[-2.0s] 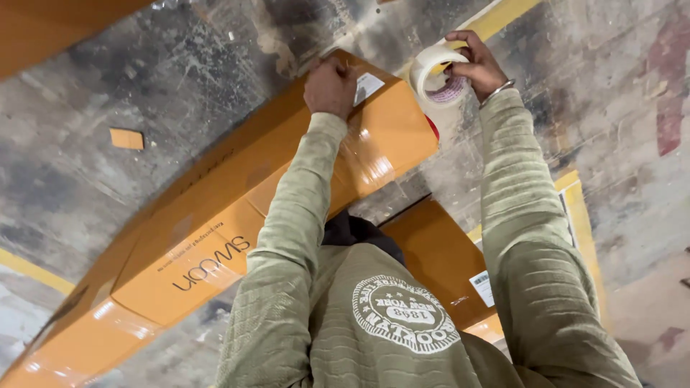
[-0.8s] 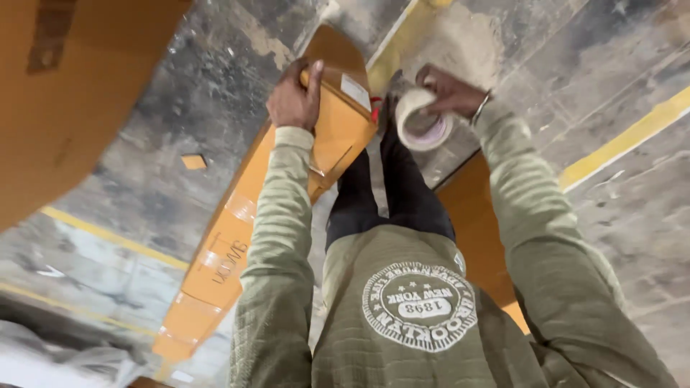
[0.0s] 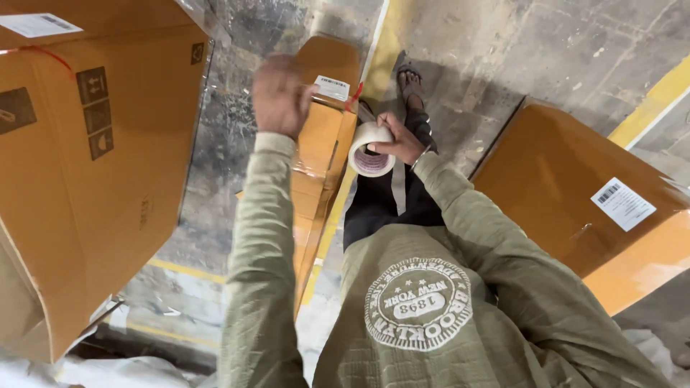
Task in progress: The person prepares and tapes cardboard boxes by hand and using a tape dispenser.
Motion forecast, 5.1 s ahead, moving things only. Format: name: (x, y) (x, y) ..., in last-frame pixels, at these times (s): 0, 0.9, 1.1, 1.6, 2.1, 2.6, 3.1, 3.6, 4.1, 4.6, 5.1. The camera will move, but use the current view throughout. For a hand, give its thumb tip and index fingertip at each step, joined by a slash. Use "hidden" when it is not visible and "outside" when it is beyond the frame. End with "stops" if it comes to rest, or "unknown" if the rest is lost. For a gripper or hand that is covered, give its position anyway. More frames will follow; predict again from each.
roll of clear tape: (372, 150) (394, 141) (396, 136) (363, 206) (326, 279) (304, 329) (276, 356) (262, 359) (256, 358) (231, 348) (233, 342)
long orange Swoon cardboard box: (315, 172) (315, 172) (315, 172) (315, 172) (315, 172) (315, 172) (262, 385) (262, 373) (253, 375) (251, 377) (248, 383)
left hand: (296, 72)/(281, 55) (387, 145)/(385, 130) (402, 144)/(391, 130) (368, 214)/(364, 215) (329, 285)/(328, 285) (309, 336)/(311, 336) (279, 361)/(286, 356) (266, 363)/(270, 356) (260, 366)/(266, 351) (263, 364)/(272, 342) (258, 368)/(255, 353)
right hand: (371, 147)/(379, 125) (396, 141)/(380, 113) (385, 144)/(378, 119) (416, 169)/(409, 153) (339, 293)/(337, 284) (264, 360)/(258, 356) (249, 360)/(241, 350) (250, 353)/(243, 343) (253, 360)/(252, 351) (235, 349)/(239, 343) (233, 343)/(231, 337)

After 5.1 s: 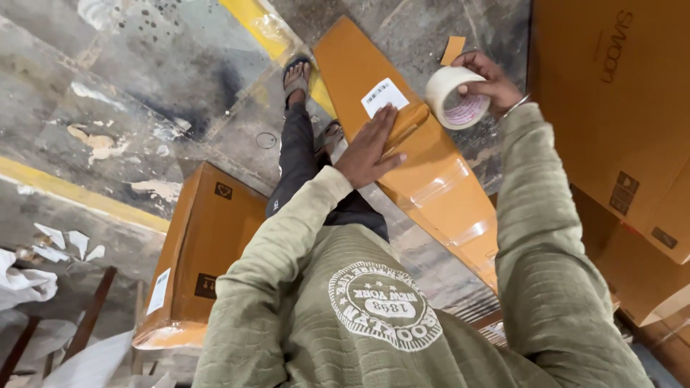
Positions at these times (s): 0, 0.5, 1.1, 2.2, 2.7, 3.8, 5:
roll of clear tape: (457, 97) (452, 100) (515, 182) hidden (548, 274) (518, 287) (525, 311)
long orange Swoon cardboard box: (431, 178) (452, 202) (510, 250) (532, 313) (556, 308) (602, 316) (602, 316)
left hand: (405, 161)/(395, 111) (430, 129)/(416, 89) (390, 163)/(354, 146) (478, 263)/(455, 248) (497, 287)/(480, 273) (522, 267)/(510, 256) (504, 302)/(503, 294)
right hand: (458, 100)/(454, 72) (462, 105)/(464, 65) (522, 180)/(525, 161) unknown

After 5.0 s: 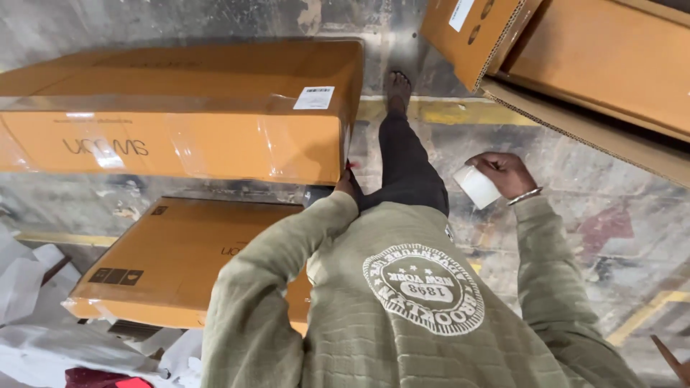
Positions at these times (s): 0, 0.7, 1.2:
roll of clear tape: (478, 185) (321, 190) (298, 169)
long orange Swoon cardboard box: (151, 113) (38, 175) outside
left hand: (381, 191)/(384, 178) (262, 135)/(251, 109) (99, 115)/(82, 103)
right hand: (474, 164)/(468, 162) (324, 184)/(322, 178) (306, 159)/(310, 158)

